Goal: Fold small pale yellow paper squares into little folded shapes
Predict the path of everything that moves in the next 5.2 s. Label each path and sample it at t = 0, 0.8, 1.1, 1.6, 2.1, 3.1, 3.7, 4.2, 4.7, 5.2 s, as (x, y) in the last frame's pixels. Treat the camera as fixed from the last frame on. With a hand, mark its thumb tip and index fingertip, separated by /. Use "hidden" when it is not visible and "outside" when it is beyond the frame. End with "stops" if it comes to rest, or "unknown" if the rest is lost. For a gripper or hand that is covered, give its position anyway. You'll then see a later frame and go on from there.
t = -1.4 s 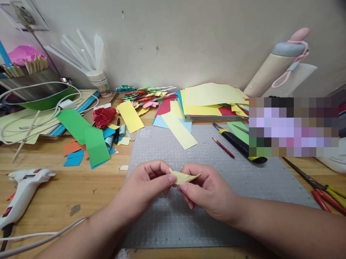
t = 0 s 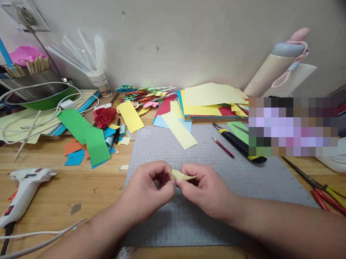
small folded pale yellow paper: (181, 176) (173, 170) (170, 170) (172, 170) (174, 167) (176, 170) (176, 175) (176, 171) stops
left hand: (177, 183)/(174, 186) (171, 167)/(165, 176) (171, 168)/(165, 175) (174, 169)/(169, 179) (177, 172)/(168, 179) (179, 175)/(171, 183) (179, 177)/(169, 183) (178, 167)/(169, 173) stops
right hand: (178, 184)/(194, 188) (174, 180)/(176, 174) (178, 177)/(173, 182) (178, 175)/(172, 180) (176, 173)/(180, 167) (175, 174)/(186, 185) (174, 180)/(188, 189) (175, 173)/(186, 185) (176, 171)/(185, 186) (177, 173)/(185, 189)

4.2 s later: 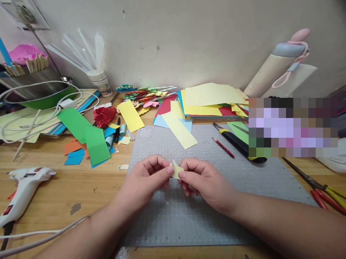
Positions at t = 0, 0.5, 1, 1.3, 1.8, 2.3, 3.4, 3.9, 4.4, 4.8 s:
left hand: (178, 167)/(169, 173) (177, 168)/(168, 175) (177, 167)/(168, 174) (177, 169)/(170, 174) (174, 167)/(168, 174) (176, 169)/(168, 174) (177, 170)/(169, 182) stops
right hand: (176, 173)/(186, 185) (177, 171)/(186, 186) (178, 172)/(186, 188) (177, 173)/(186, 189) (173, 177)/(181, 188) (178, 167)/(179, 181) (179, 169)/(187, 179) (181, 173)/(189, 183) (181, 177)/(185, 186) (182, 177)/(186, 188)

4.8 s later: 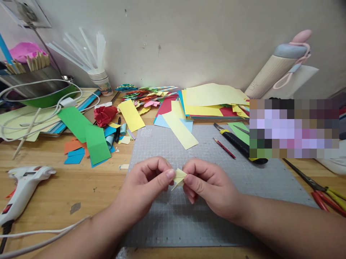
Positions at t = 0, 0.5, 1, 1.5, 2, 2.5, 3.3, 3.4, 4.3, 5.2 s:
small folded pale yellow paper: (179, 177) (178, 179) (177, 181) (183, 189) (182, 188) (178, 175) (177, 172) (177, 172) (175, 167) (179, 172)
left hand: (177, 170)/(169, 182) (175, 171)/(168, 184) (178, 173)/(169, 183) (184, 178)/(178, 189) (183, 179)/(179, 190) (179, 172)/(174, 183) (184, 179)/(175, 186) (185, 176)/(176, 188) (177, 169)/(175, 180) (178, 172)/(176, 182)
right hand: (183, 177)/(187, 188) (182, 180)/(188, 191) (180, 178)/(184, 187) (180, 175)/(186, 185) (182, 176)/(186, 186) (178, 169)/(183, 178) (178, 172)/(183, 177) (178, 172)/(182, 175) (180, 173)/(183, 175) (181, 177)/(187, 179)

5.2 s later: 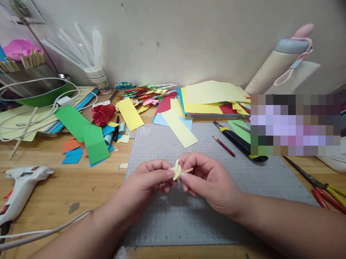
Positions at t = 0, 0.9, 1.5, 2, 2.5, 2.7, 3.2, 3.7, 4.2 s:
small folded pale yellow paper: (178, 170) (178, 164) (173, 165) (173, 172) (174, 168) (172, 159) (183, 178) stops
left hand: (178, 171)/(176, 181) (178, 170)/(176, 170) (179, 172)/(175, 174) (180, 179)/(175, 178) (175, 165)/(171, 170) (173, 164)/(168, 169) (177, 180)/(177, 186) (178, 185)/(177, 191) (175, 179)/(173, 184)
right hand: (180, 176)/(186, 178) (182, 164)/(186, 166) (173, 172)/(183, 175) (172, 180)/(184, 181) (179, 165)/(186, 172) (178, 162)/(182, 166) (188, 181)/(191, 186) (191, 181)/(191, 186) (191, 177)/(193, 184)

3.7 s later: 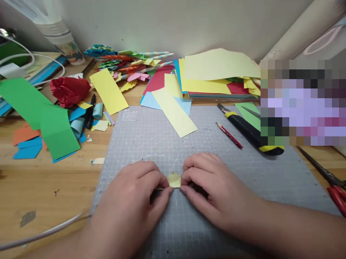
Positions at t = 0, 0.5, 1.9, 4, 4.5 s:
left hand: (167, 187)/(166, 194) (164, 179)/(161, 185) (162, 187)/(174, 192) unknown

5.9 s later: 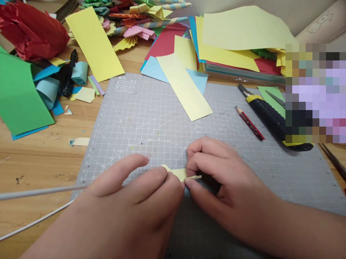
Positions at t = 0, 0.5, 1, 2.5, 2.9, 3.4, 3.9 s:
left hand: (177, 214)/(176, 205) (176, 214)/(175, 202) (174, 203)/(174, 204) (181, 218)/(187, 194) (167, 207)/(184, 187) (165, 208)/(184, 189) (167, 170)/(167, 175)
right hand: (193, 176)/(194, 185) (196, 169)/(198, 180) (195, 166)/(199, 177) (205, 199)/(192, 196) (211, 178)/(196, 181) (206, 197)/(188, 196) (206, 198)/(184, 184)

